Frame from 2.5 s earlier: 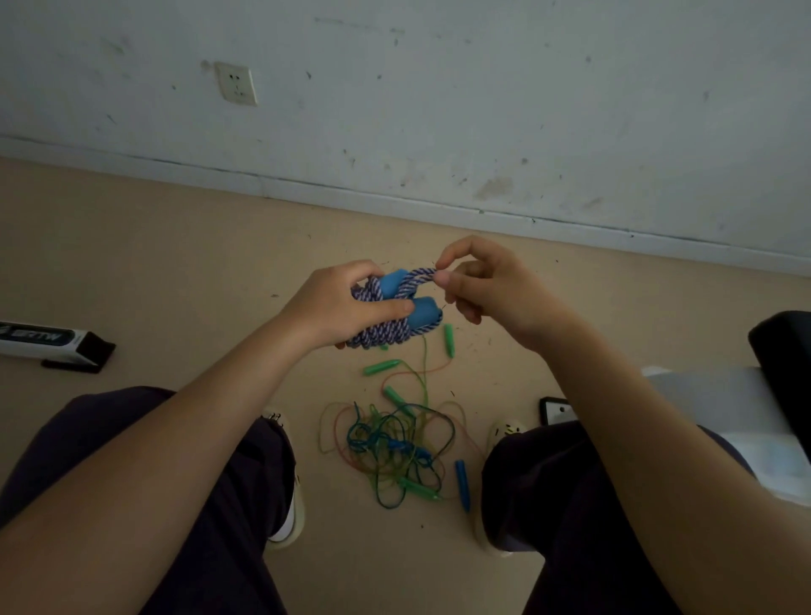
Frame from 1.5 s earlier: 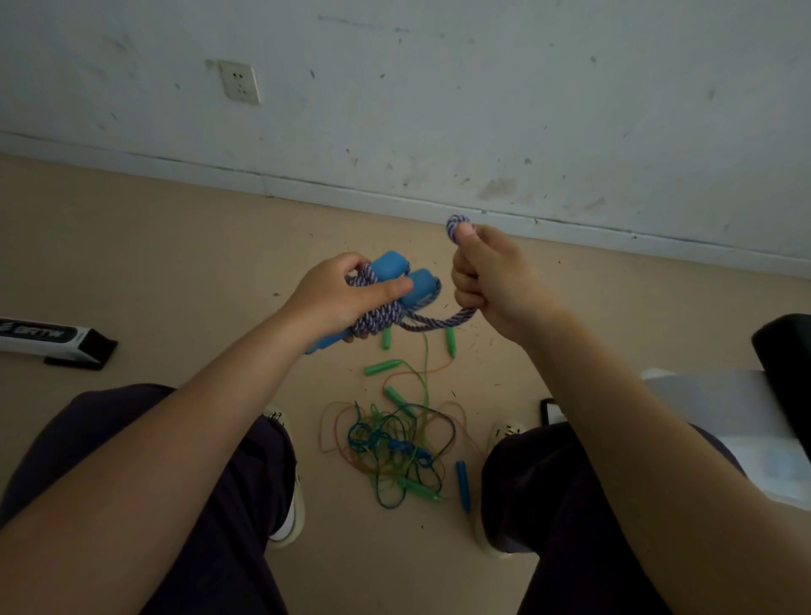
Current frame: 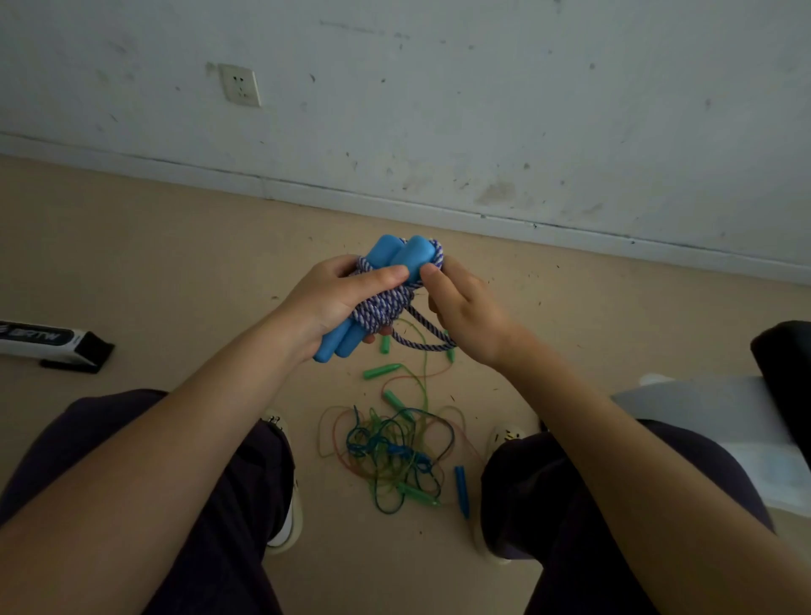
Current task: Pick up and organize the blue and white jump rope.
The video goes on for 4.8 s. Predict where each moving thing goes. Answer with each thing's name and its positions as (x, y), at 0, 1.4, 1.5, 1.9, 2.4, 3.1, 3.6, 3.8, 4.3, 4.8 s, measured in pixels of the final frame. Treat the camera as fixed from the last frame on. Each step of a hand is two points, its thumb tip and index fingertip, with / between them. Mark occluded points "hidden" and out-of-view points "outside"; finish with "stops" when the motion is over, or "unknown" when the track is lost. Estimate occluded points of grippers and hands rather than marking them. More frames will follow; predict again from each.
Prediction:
blue and white jump rope: (381, 297) (385, 286) (384, 286) (391, 288) (387, 289) (384, 292) (381, 303) (379, 307) (380, 294) (363, 272)
left hand: (407, 270)/(397, 277) (409, 271)/(384, 266) (410, 269)/(383, 264) (416, 272)/(386, 265) (408, 263)/(391, 266) (403, 262)/(396, 276) (416, 293)/(390, 286) (415, 318)/(383, 297) (411, 313)/(374, 286) (395, 280)/(354, 259)
right hand: (425, 264)/(420, 289) (432, 273)/(432, 271) (432, 273)/(425, 271) (433, 283)/(422, 278) (433, 270)/(426, 257) (433, 270)/(440, 258) (417, 287)/(418, 253) (416, 301)/(421, 289) (429, 277)/(449, 273) (399, 298)/(417, 330)

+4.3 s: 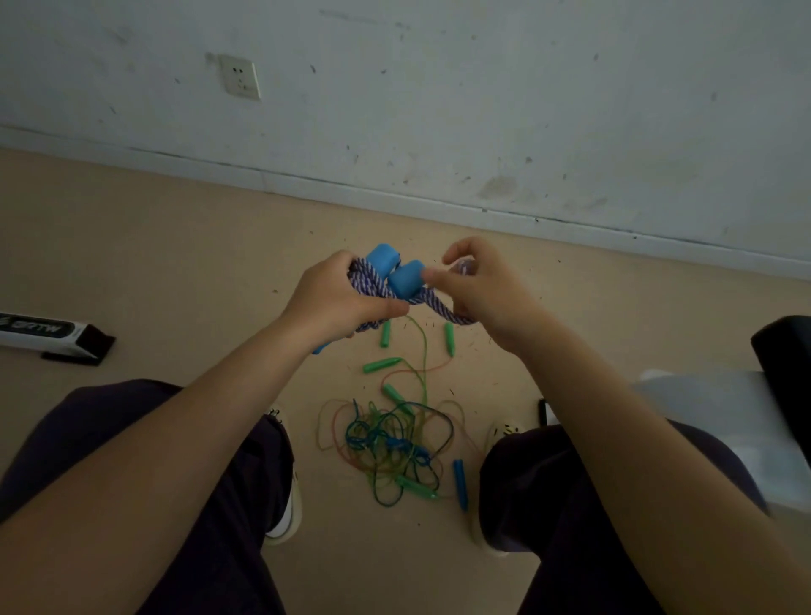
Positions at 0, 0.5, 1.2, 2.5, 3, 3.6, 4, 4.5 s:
blue and white jump rope: (378, 287) (361, 264) (403, 358) (393, 313) (405, 289) (423, 288) (417, 261) (386, 332)
left hand: (409, 305)/(372, 278) (393, 272)/(352, 251) (439, 344)/(416, 335) (421, 321)/(403, 280) (413, 310)/(385, 294) (421, 295)/(398, 265) (409, 261)/(379, 253) (380, 322)/(360, 328)
right hand: (427, 269)/(447, 266) (397, 290)/(415, 322) (396, 319)/(434, 313) (411, 269)/(411, 287) (431, 255)/(426, 275) (456, 243)/(446, 280) (442, 223)/(444, 256) (395, 311)/(405, 323)

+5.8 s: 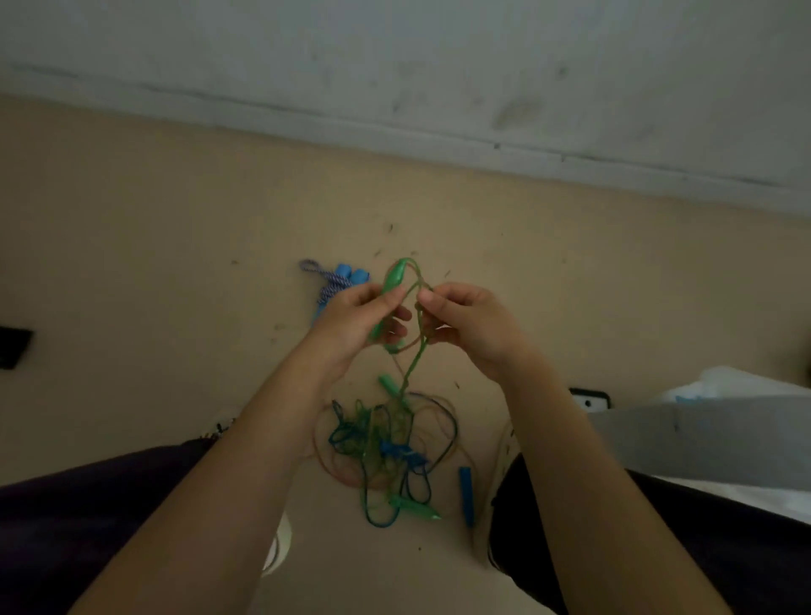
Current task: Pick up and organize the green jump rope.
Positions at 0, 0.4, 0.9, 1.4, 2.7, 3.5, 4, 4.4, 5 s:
green jump rope: (408, 355) (451, 465) (430, 521) (449, 491) (388, 452) (360, 467) (382, 449) (383, 500) (365, 524)
left hand: (402, 290)/(406, 301) (369, 247)/(365, 264) (333, 309)/(317, 411) (501, 474)/(485, 467) (369, 362)/(361, 423) (386, 369)/(400, 407) (354, 346)/(351, 394) (365, 367)/(365, 405) (395, 374)/(401, 410)
right hand: (417, 297)/(421, 312) (509, 245)/(497, 266) (498, 383)/(502, 400) (464, 355)/(469, 371) (476, 350)/(486, 349) (396, 428)/(418, 377) (476, 337)/(481, 336) (438, 367)/(466, 359) (414, 392)/(436, 385)

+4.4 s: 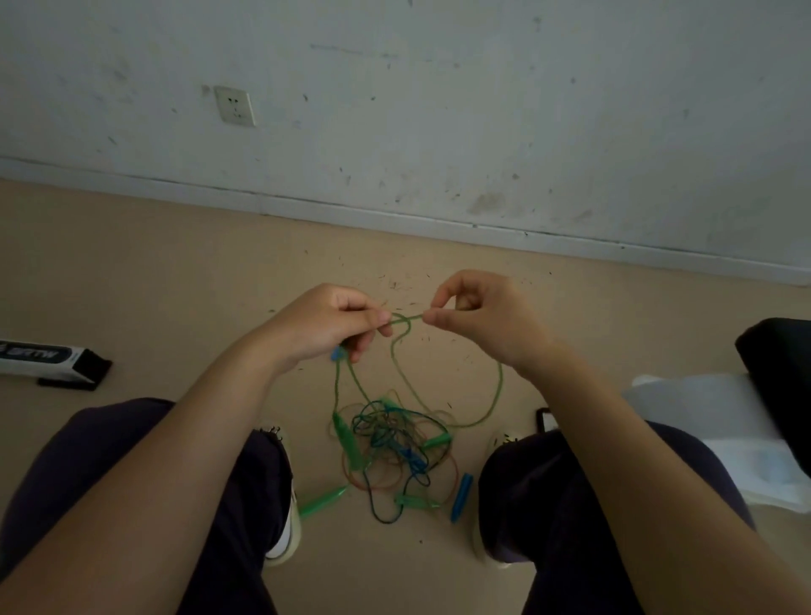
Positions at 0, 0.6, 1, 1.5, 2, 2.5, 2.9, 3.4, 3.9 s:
green jump rope: (400, 361) (393, 367) (413, 343) (396, 352) (406, 353) (411, 359) (422, 364) (422, 354) (420, 356)
left hand: (391, 312)/(390, 334) (405, 311)/(408, 331) (387, 305)/(386, 329) (371, 303)/(370, 328) (380, 292)/(393, 310) (400, 291)/(409, 308) (412, 300)/(419, 313) (403, 303)/(407, 317) (393, 306)/(400, 325)
right hand: (424, 310)/(437, 307) (413, 317)/(423, 319) (442, 302)/(447, 288) (469, 279)/(469, 278) (461, 279)/(474, 271) (429, 299)/(435, 290) (417, 323)/(426, 318) (437, 308)/(440, 298) (475, 273)/(475, 270)

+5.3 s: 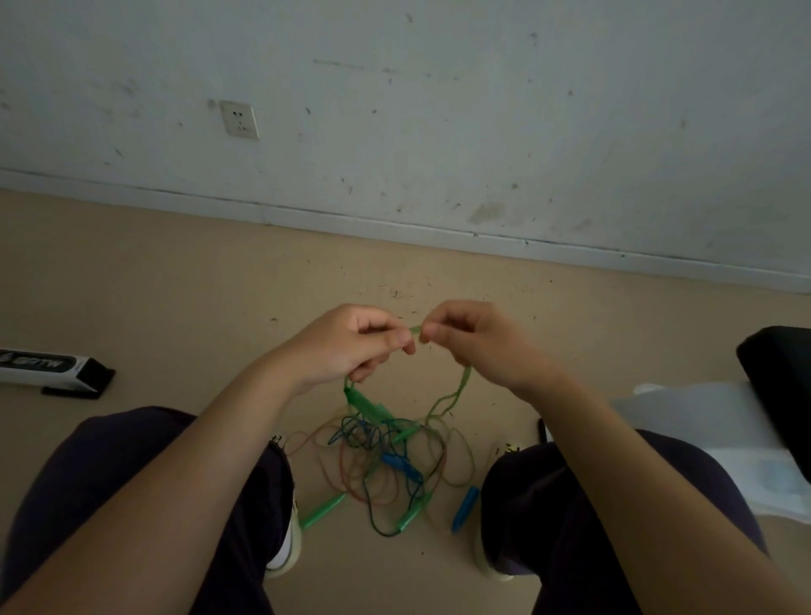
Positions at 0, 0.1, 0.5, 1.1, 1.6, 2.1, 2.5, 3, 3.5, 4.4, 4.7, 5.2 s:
green jump rope: (418, 387) (418, 376) (425, 385) (423, 367) (417, 377) (404, 376) (423, 362) (416, 365) (405, 375) (413, 378) (416, 365) (414, 368)
left hand: (411, 333)/(413, 350) (396, 321)/(398, 339) (410, 332)/(409, 350) (388, 323)/(398, 340) (389, 325)/(399, 341) (391, 325)/(399, 340) (391, 325)/(400, 336) (395, 332)/(406, 343) (405, 353)/(418, 337) (413, 376)/(412, 376) (408, 354)/(406, 354) (410, 374)/(404, 364)
right hand: (425, 324)/(423, 337) (456, 292)/(448, 308) (421, 322)/(422, 322) (453, 299)/(452, 298) (439, 311)/(445, 303) (439, 312)/(442, 301) (470, 283)/(474, 279) (481, 278)/(480, 276) (426, 309)/(427, 307) (410, 337)/(409, 340) (421, 320)/(421, 317) (409, 327)/(407, 333)

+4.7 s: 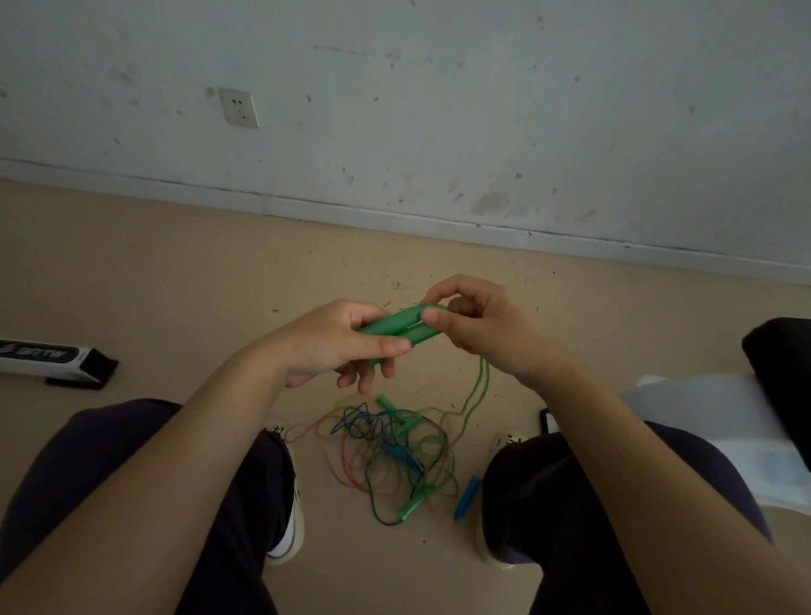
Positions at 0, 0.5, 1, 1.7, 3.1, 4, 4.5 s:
green jump rope: (418, 355) (416, 358) (418, 351) (414, 312) (418, 336) (419, 323) (406, 297)
left hand: (410, 344)/(408, 344) (412, 365)/(406, 355) (420, 349)/(412, 347) (380, 280)/(382, 303) (409, 317)/(409, 322) (399, 299)/(419, 283) (391, 285)/(395, 262)
right hand: (424, 310)/(424, 307) (412, 317)/(409, 323) (423, 307)/(423, 314) (453, 280)/(462, 281) (419, 316)/(414, 306) (433, 281)/(416, 299) (411, 314)/(401, 312)

